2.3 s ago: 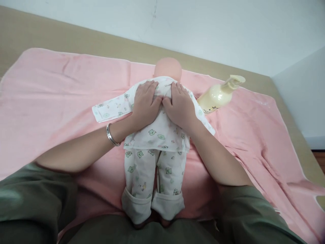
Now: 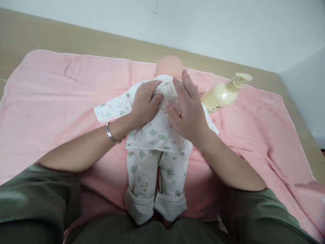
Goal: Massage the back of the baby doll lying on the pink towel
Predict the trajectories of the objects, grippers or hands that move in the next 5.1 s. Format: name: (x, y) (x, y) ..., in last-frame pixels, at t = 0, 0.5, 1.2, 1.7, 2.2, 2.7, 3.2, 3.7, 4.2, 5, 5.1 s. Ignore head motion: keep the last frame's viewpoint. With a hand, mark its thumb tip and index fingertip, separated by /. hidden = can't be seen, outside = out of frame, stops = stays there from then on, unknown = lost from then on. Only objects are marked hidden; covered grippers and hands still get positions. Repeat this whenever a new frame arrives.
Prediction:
left hand: (159, 92)/(164, 83) (159, 91)/(166, 83) (161, 92)/(165, 83) (158, 91)/(164, 83) (194, 54)/(220, 65) (208, 36)/(218, 62) (159, 50)/(203, 71) (144, 41)/(220, 57) (163, 57)/(207, 85) (163, 91)/(163, 82) (163, 92)/(163, 83)
right hand: (170, 104)/(169, 79) (173, 102)/(166, 80) (166, 104)/(164, 83) (165, 108)/(162, 89) (244, 61)/(255, 30) (217, 64)/(206, 82) (195, 77)/(195, 50) (162, 78)/(179, 27) (153, 91)/(156, 53) (171, 95)/(181, 83) (164, 105)/(171, 87)

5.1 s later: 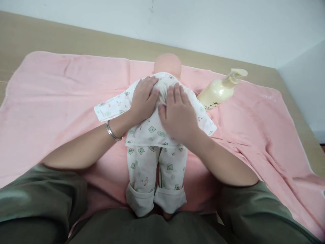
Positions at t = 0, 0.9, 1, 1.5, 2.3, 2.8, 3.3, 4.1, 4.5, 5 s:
left hand: (161, 89)/(161, 81) (153, 87)/(160, 83) (153, 86)/(158, 82) (161, 89)/(159, 79) (166, 99)/(164, 83) (162, 88)/(160, 79) (165, 95)/(161, 80) (158, 86)/(158, 79) (160, 86)/(157, 79) (162, 91)/(159, 81)
right hand: (162, 103)/(169, 85) (164, 93)/(168, 76) (161, 100)/(172, 82) (167, 88)/(171, 73) (168, 89)/(175, 78) (166, 91)/(175, 77) (166, 92)/(173, 77) (163, 102)/(169, 87) (166, 91)/(173, 77) (166, 92)/(172, 76)

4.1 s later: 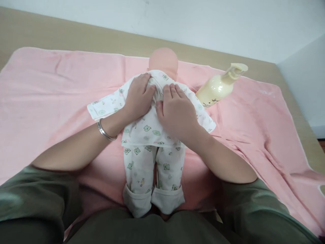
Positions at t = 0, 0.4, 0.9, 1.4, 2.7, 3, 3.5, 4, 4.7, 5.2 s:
left hand: (154, 83)/(155, 76) (156, 83)/(154, 76) (159, 88)/(156, 77) (155, 82)/(155, 75) (156, 85)/(157, 76) (154, 85)/(157, 77) (154, 86)/(157, 78) (155, 86)/(157, 78) (156, 84)/(158, 81) (180, 75)/(189, 78)
right hand: (159, 100)/(166, 84) (163, 89)/(170, 73) (163, 89)/(170, 73) (161, 95)/(167, 79) (160, 92)/(164, 76) (162, 91)/(163, 73) (162, 93)/(159, 72) (163, 92)/(160, 72) (157, 100)/(154, 83) unknown

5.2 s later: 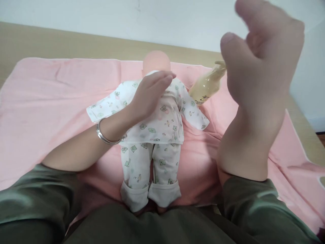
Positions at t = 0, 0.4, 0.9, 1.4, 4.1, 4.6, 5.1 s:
left hand: (168, 74)/(177, 77) (188, 35)/(216, 46) (177, 52)/(189, 67) (137, 42)/(163, 50) outside/(172, 17) (108, 30)/(198, 56) (101, 24)/(162, 50)

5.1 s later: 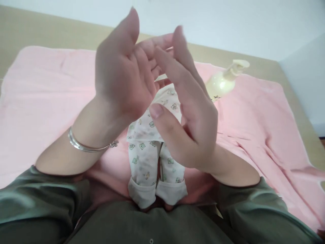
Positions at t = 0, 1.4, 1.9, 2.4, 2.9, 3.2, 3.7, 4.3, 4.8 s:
left hand: (124, 13)/(183, 45) (160, 83)/(161, 76) (158, 82)/(159, 77) (159, 88)/(159, 75) (160, 91)/(161, 77) (158, 84)/(158, 74) (159, 84)/(159, 75) (159, 81)/(159, 73) (161, 84)/(159, 73)
right hand: (163, 100)/(150, 55) (161, 96)/(154, 81) (156, 100)/(155, 81) (162, 96)/(173, 79) (169, 85)/(174, 71) (164, 97)/(169, 82) (167, 87)/(171, 72) (160, 97)/(163, 78) (164, 93)/(170, 76)

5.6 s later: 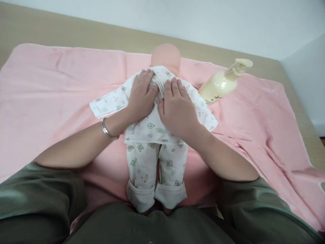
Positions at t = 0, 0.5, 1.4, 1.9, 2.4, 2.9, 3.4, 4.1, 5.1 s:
left hand: (157, 82)/(156, 72) (157, 83)/(158, 73) (163, 92)/(163, 77) (156, 85)/(156, 73) (158, 86)/(158, 73) (153, 86)/(156, 73) (153, 85)/(155, 73) (154, 85)/(156, 74) (170, 97)/(172, 76)
right hand: (161, 97)/(166, 78) (165, 89)/(170, 72) (166, 88)/(171, 70) (164, 94)/(168, 76) (163, 96)/(164, 79) (173, 84)/(173, 62) (167, 88)/(162, 67) (164, 92)/(157, 72) (234, 54)/(243, 15)

